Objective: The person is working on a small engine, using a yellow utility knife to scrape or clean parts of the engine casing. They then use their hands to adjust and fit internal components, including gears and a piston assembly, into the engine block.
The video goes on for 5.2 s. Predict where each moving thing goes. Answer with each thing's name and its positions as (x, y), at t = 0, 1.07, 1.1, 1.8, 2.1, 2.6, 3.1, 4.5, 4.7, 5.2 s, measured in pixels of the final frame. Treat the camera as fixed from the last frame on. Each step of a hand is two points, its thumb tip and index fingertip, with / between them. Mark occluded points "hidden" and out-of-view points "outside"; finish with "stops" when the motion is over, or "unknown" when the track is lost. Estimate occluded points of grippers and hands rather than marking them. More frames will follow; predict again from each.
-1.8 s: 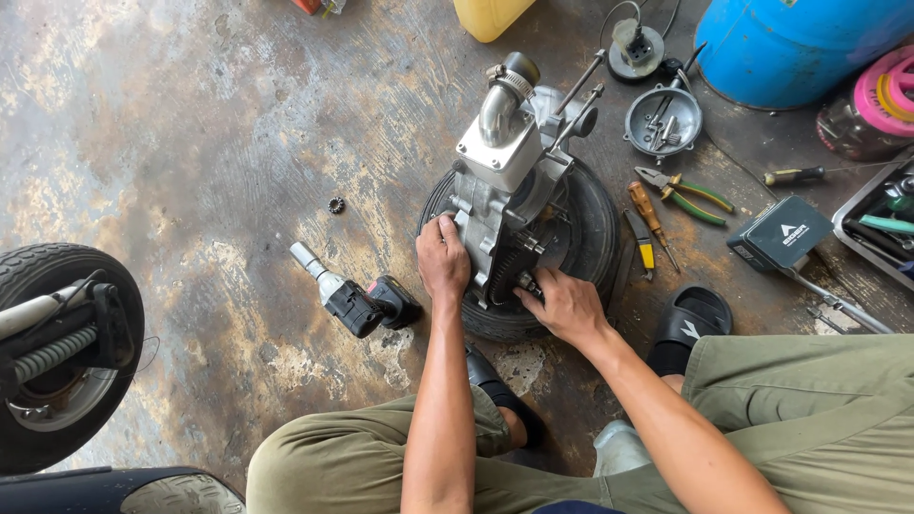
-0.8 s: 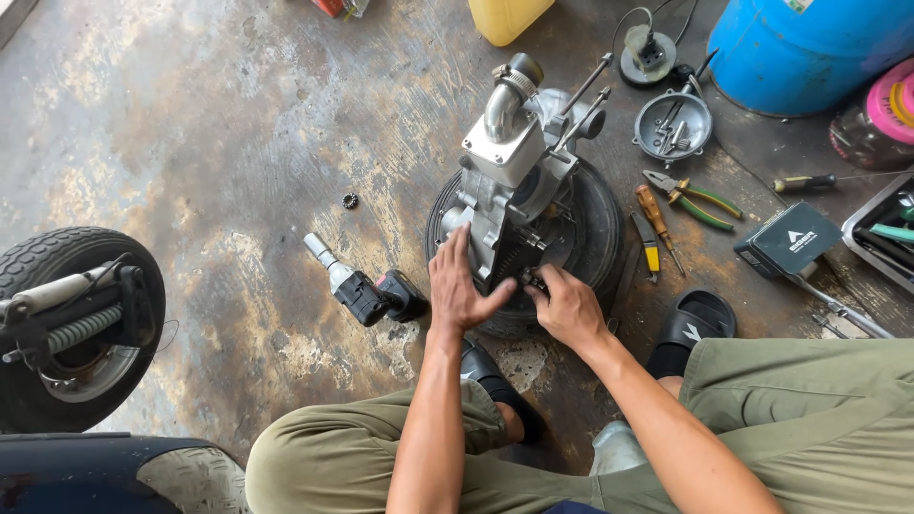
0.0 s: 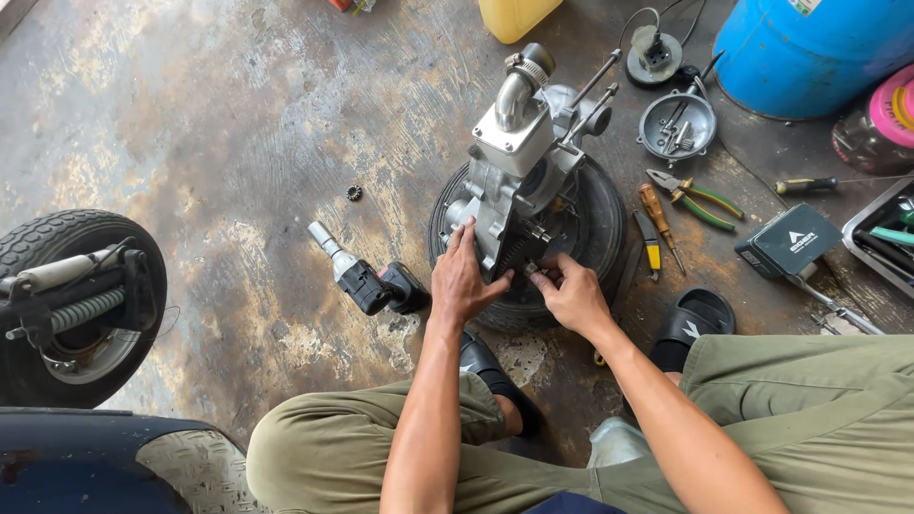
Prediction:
right hand: (538, 278)/(541, 268) (529, 281)/(542, 261) (529, 280)/(544, 264) (540, 260)/(528, 291) (542, 265)/(543, 301) (525, 278)/(547, 276) (550, 255)/(536, 304) (552, 273)/(550, 308) (537, 284)/(551, 281) (549, 279)/(556, 314)

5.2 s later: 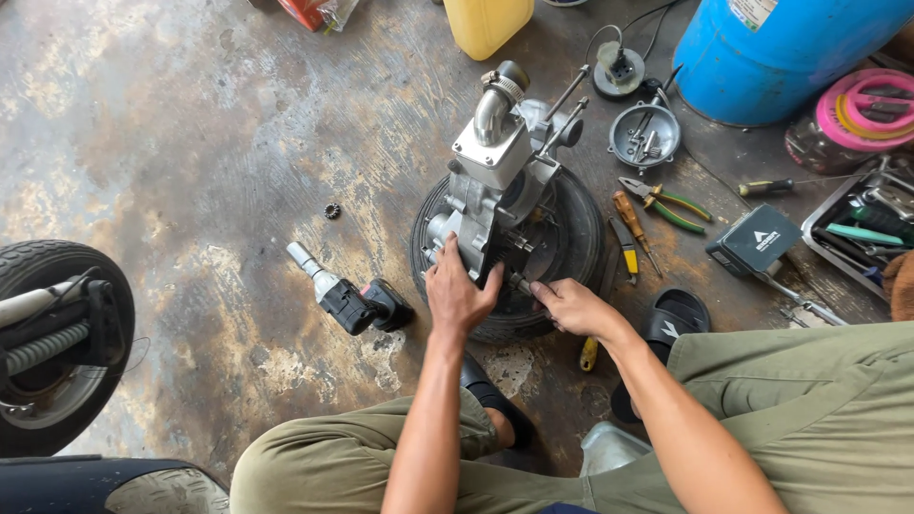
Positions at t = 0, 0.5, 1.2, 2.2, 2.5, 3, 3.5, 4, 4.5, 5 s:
left hand: (502, 267)/(457, 239) (503, 273)/(458, 241) (501, 282)/(460, 240) (511, 281)/(467, 246) (505, 286)/(466, 248) (492, 280)/(466, 251) (487, 280)/(466, 248) (499, 277)/(463, 247) (491, 278)/(464, 249) (491, 282)/(463, 247)
right hand: (536, 285)/(544, 319) (528, 297)/(538, 296) (525, 301)/(536, 274) (506, 294)/(519, 290) (512, 301)/(521, 300) (529, 282)/(534, 275) (523, 302)/(534, 301) (521, 309)/(544, 298) (527, 293)/(535, 286) (511, 293)/(520, 298)

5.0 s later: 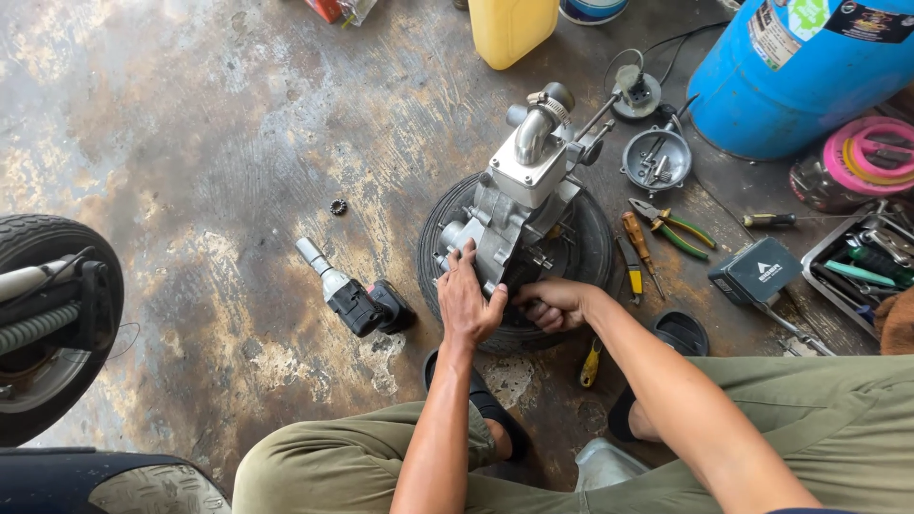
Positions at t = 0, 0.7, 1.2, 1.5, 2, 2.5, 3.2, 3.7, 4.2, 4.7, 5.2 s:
left hand: (504, 291)/(477, 253) (502, 290)/(476, 250) (518, 296)/(480, 248) (517, 291)/(476, 245) (522, 286)/(476, 250) (519, 286)/(476, 248) (524, 293)/(478, 248) (517, 284)/(472, 250) (519, 289)/(478, 247) (527, 278)/(470, 252) (518, 285)/(474, 254)
right hand: (519, 302)/(527, 309) (525, 311)/(535, 305) (527, 302)/(526, 311) (550, 308)/(548, 305) (542, 317)/(543, 306) (541, 306)/(546, 314) (545, 294)/(532, 326) (545, 296)/(537, 319) (540, 296)/(536, 316) (522, 304)/(537, 292) (526, 295)/(536, 302)

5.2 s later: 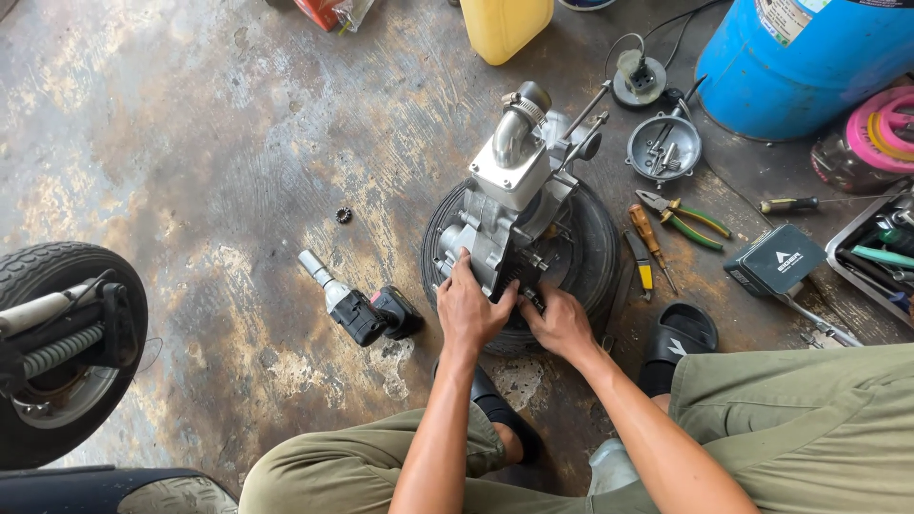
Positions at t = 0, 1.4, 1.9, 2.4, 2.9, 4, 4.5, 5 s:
silver engine casing: (516, 201) (513, 204) (511, 206) (511, 206) (511, 206) (494, 230) (520, 242) (512, 228)
gear shaft assembly: (524, 290) (524, 289) (438, 279) stops
left hand: (515, 286)/(470, 258) (523, 286)/(472, 254) (503, 195)/(475, 158) (628, 103)/(628, 85) (626, 92)/(631, 77) (429, 295)/(419, 311) (413, 262)/(411, 263) (408, 226)/(410, 228)
right hand: (525, 296)/(537, 302) (538, 288)/(537, 299) (673, 195)/(673, 194) (654, 163)/(656, 161) (654, 140)/(657, 144) (571, 126)/(560, 139) (649, 163)/(639, 169) (655, 203)/(643, 205)

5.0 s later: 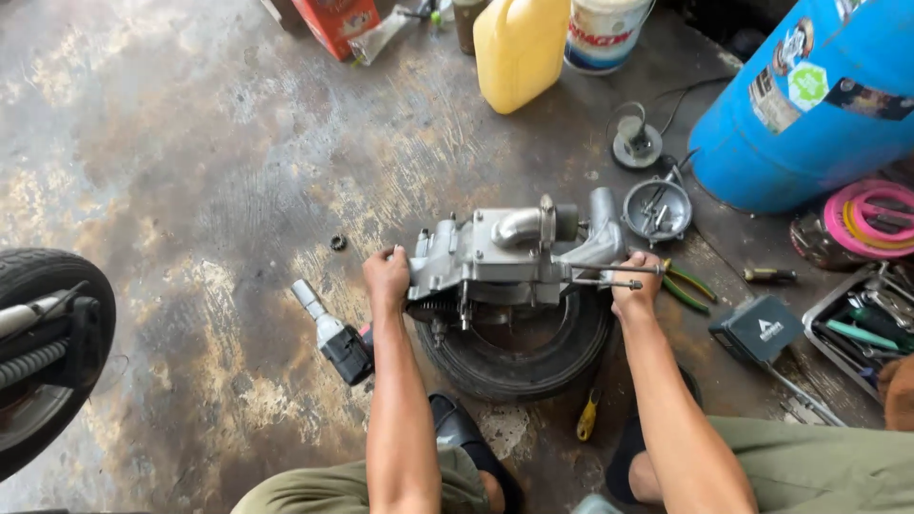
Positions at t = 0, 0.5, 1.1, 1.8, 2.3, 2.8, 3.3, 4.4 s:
small metal nut: hidden hidden hidden hidden (686, 273) (693, 277) (706, 276) (653, 274)
left hand: (405, 252)/(405, 253) (402, 249)/(401, 249) (373, 222)/(378, 223) (620, 287)/(625, 265) (662, 282)/(655, 268) (660, 286)/(661, 270) (677, 291)/(690, 263) (641, 248)/(640, 242)
right hand: (643, 254)/(630, 254) (638, 263)/(634, 268) (634, 267)/(634, 271) (682, 256)/(671, 250) (693, 280)/(701, 258) (704, 279)/(703, 266) (729, 284)/(715, 268) (662, 275)/(647, 285)

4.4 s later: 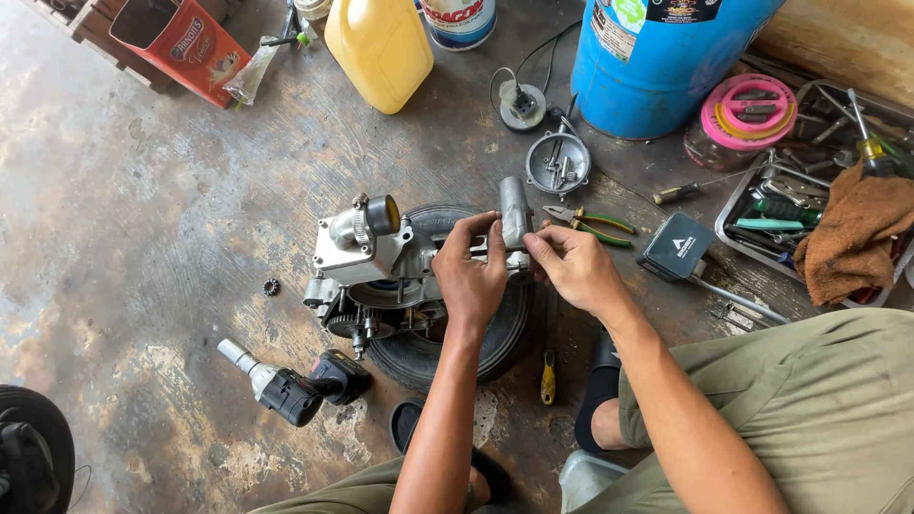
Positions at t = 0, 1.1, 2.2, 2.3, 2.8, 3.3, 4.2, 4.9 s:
left hand: (496, 222)/(494, 215) (499, 227)/(508, 215) (500, 234)/(504, 209) (503, 233)/(507, 217) (502, 233)/(506, 219) (518, 246)/(512, 228) (507, 240)/(506, 225) (507, 241)/(509, 225)
right hand: (533, 239)/(526, 252) (525, 255)/(520, 237) (527, 247)/(525, 242) (525, 258)/(523, 238) stops

